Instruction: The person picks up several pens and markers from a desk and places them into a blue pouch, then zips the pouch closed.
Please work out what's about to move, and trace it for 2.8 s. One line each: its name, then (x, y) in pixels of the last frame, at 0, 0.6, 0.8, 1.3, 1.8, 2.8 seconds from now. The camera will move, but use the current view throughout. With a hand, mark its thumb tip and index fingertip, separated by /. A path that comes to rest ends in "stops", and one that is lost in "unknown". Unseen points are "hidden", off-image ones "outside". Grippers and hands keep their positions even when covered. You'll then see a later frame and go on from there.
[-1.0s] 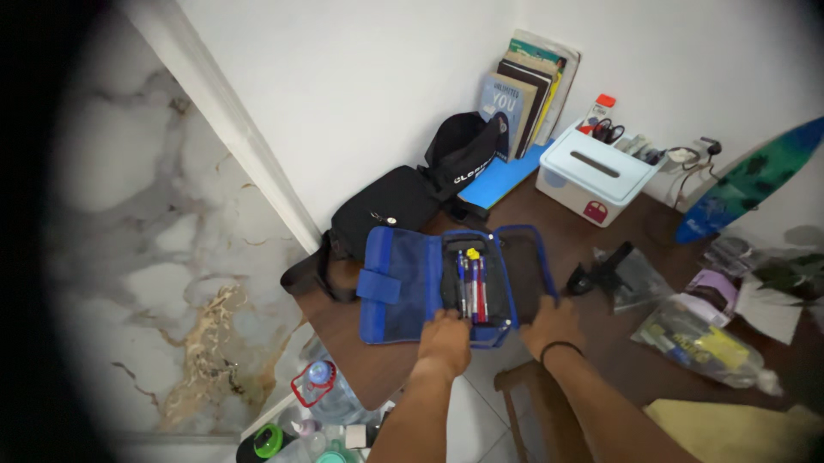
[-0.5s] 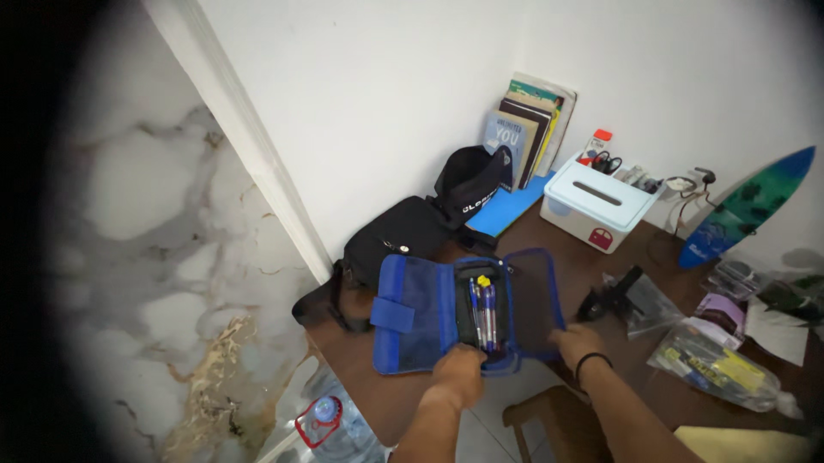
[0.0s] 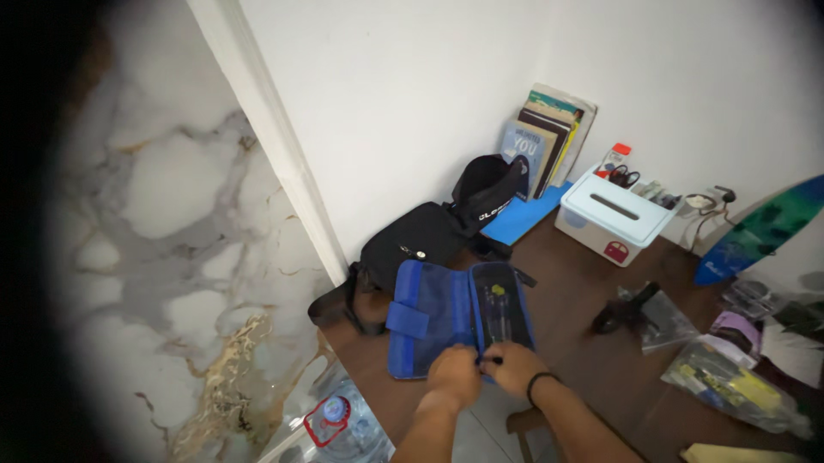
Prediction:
blue zippered pouch: (463, 320) (463, 319) (464, 322) (474, 329) (472, 316) (479, 312)
left hand: (473, 367)/(475, 362) (484, 355)/(464, 342) (476, 353)/(467, 337) (501, 285)/(497, 269) (531, 267)/(519, 269) (503, 266)/(514, 267)
right hand: (484, 361)/(487, 350) (527, 355)/(528, 342) (533, 343)/(530, 337) (517, 290)/(524, 271) (521, 289)/(526, 282) (527, 294)/(529, 276)

